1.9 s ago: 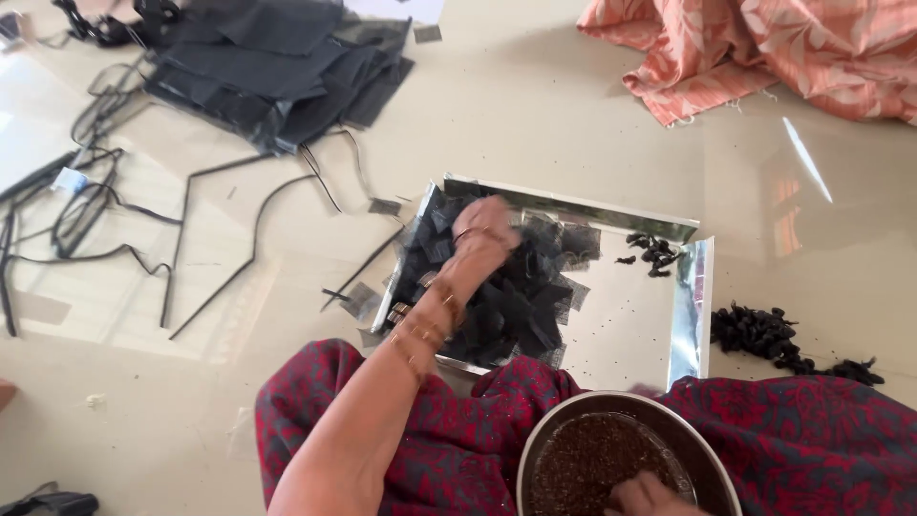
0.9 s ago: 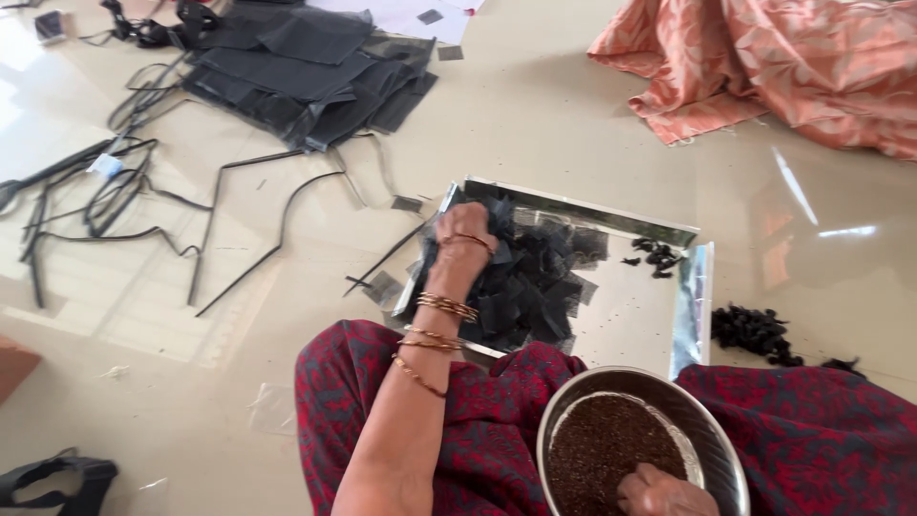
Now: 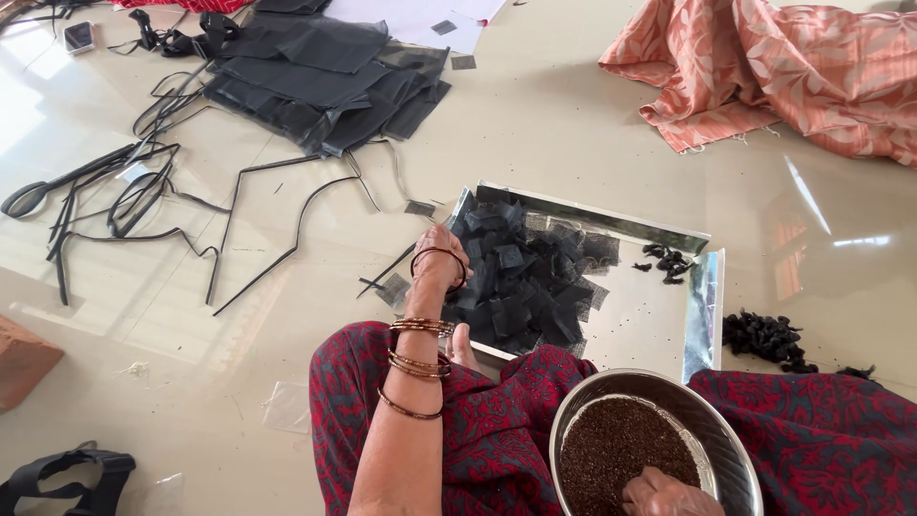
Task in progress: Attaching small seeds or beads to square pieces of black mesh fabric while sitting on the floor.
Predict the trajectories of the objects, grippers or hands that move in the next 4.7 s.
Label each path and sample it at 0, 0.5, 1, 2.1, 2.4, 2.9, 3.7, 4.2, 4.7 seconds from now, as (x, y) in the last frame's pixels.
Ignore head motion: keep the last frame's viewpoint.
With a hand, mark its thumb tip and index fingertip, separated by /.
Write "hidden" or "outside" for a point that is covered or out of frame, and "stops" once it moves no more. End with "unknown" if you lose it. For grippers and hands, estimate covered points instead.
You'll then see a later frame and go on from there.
small black mesh square: hidden (469, 256) (542, 325) (647, 462) (648, 464) stops
left hand: (470, 270)/(462, 270) (470, 244)/(471, 248) (533, 308)/(540, 304) (645, 470)/(659, 459) (642, 473)/(658, 459) (637, 474)/(655, 461) (634, 470)/(656, 461) (630, 453)/(635, 450) (624, 442)/(628, 442)
right hand: (627, 509)/(629, 503) (629, 488)/(625, 483) (622, 482)/(620, 470) (663, 463)/(652, 451) (667, 454)/(658, 445) (670, 453)/(671, 446) (672, 459)/(663, 451) (674, 460)/(668, 455) (688, 466)/(674, 452)

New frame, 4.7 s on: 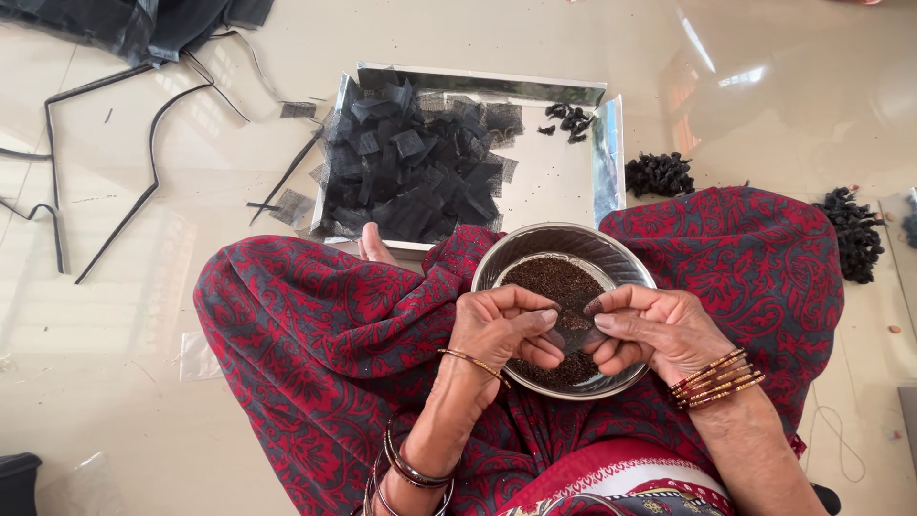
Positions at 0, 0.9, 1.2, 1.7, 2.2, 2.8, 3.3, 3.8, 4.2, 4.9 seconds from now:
left hand: (548, 312)/(552, 312) (555, 318)/(558, 291) (556, 313)/(560, 302) (555, 320)/(563, 312) (559, 316)/(551, 308) (557, 327)/(561, 329) (568, 328)/(562, 326) (576, 333)/(579, 315) (567, 334)/(569, 328) (565, 337)/(563, 331)
right hand: (607, 320)/(594, 312) (603, 320)/(591, 316) (608, 323)/(591, 314) (582, 327)/(578, 308) (582, 329)/(572, 316) (580, 327)/(572, 313) (576, 353)/(568, 331) (588, 330)/(575, 323) (585, 331)/(580, 317) (595, 334)/(585, 315)

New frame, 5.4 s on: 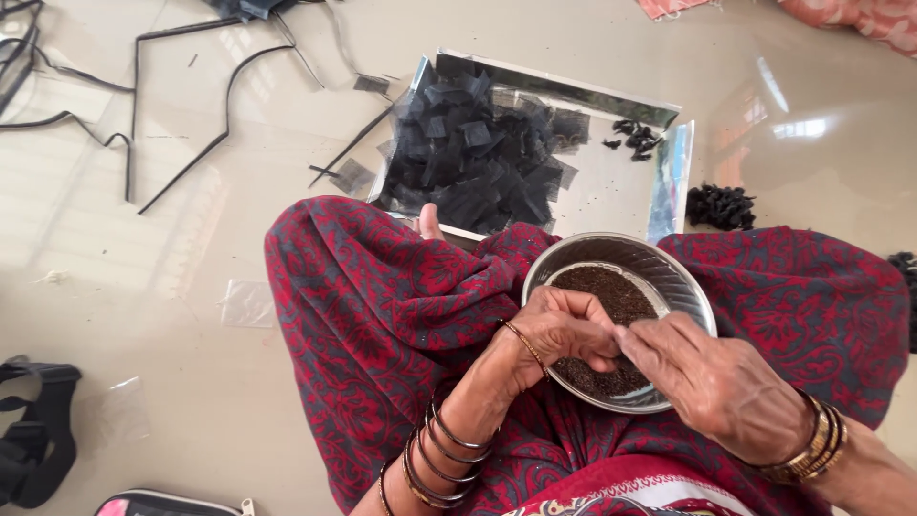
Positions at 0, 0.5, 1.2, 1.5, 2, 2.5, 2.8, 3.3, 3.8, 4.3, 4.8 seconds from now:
small black mesh square: (618, 341) (636, 370) (621, 341) (607, 352) (595, 380) (614, 335) (606, 337) (629, 345) (605, 341) (624, 367) (624, 360)
left hand: (607, 338)/(604, 336) (621, 370)/(626, 356) (611, 330)/(611, 329) (599, 350)/(595, 345) (580, 385)/(579, 378) (606, 335)/(602, 332) (596, 340)/(595, 339) (612, 371)/(620, 357) (603, 346)/(608, 344) (613, 369)/(617, 367) (614, 360)/(608, 359)
right hand: (664, 375)/(626, 321) (666, 374)/(654, 365) (667, 378)/(628, 319) (640, 383)/(614, 346) (628, 408)/(603, 377) (617, 339)/(623, 349) (651, 376)/(619, 316) (636, 340)/(634, 362) (658, 376)/(625, 323) (667, 419)/(636, 369) (634, 362)/(629, 343)

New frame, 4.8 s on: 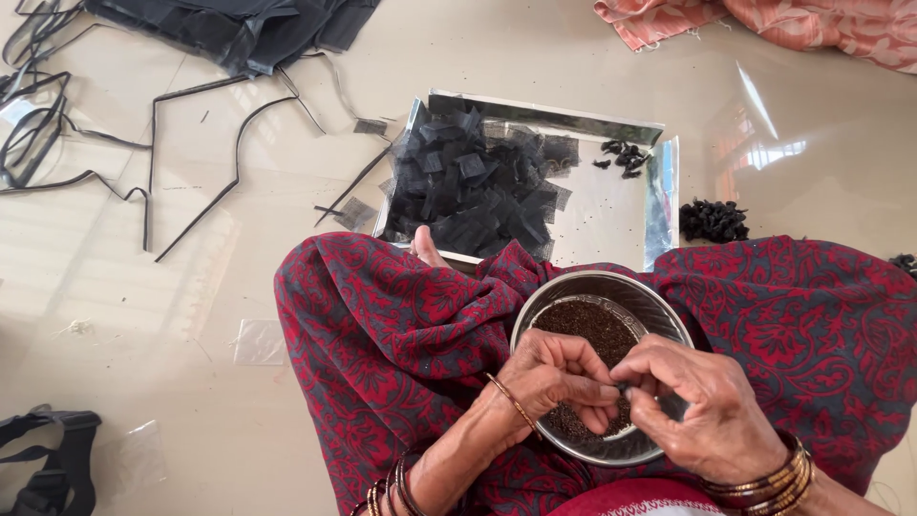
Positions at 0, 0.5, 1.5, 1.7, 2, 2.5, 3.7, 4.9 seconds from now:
small black mesh square: (622, 390) (613, 394) (606, 393) (626, 424) (627, 437) (633, 410) (637, 417) hidden
left hand: (612, 391)/(606, 390) (604, 392)/(607, 392) (606, 396)/(610, 398) (614, 424)/(620, 426) (615, 442)/(618, 432) (614, 427)/(621, 420) (630, 424)/(630, 423) (645, 192)/(633, 192)
right hand: (632, 393)/(624, 373) (667, 427)/(615, 376) (671, 440)/(625, 377) (684, 469)/(642, 414) (678, 471)/(642, 429) (643, 403)/(656, 430) (660, 434)/(653, 417) unknown

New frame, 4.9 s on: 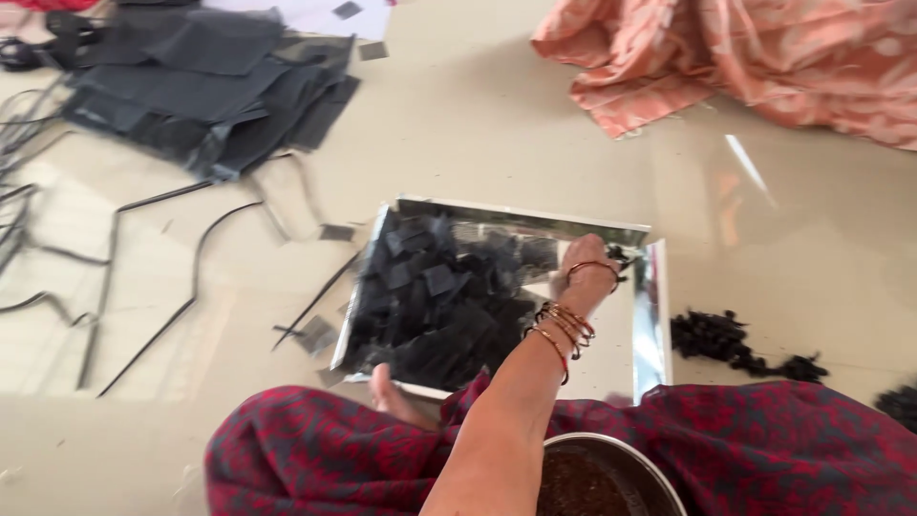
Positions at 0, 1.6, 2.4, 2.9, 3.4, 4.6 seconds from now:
small black mesh square: hidden hidden (440, 285) (519, 355) (587, 509) (574, 495)
left hand: (608, 264)/(595, 262) (454, 291)/(454, 282) (443, 278)/(426, 268) (509, 376)/(495, 357) (571, 502)/(586, 499) (555, 501)/(577, 491)

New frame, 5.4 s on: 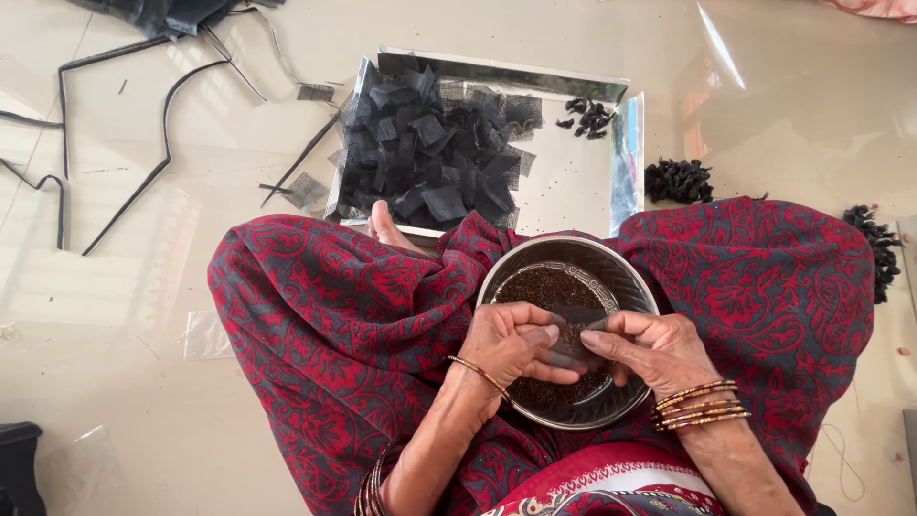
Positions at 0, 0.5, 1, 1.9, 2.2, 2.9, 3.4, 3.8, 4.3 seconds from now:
right hand: (592, 336)/(591, 341) (600, 330)/(589, 341) (591, 343)/(589, 343) (598, 337)/(589, 331) (598, 338)/(585, 334) (588, 361)/(579, 314) (596, 344)/(588, 337) (601, 335)/(589, 313) (597, 342)/(587, 326)

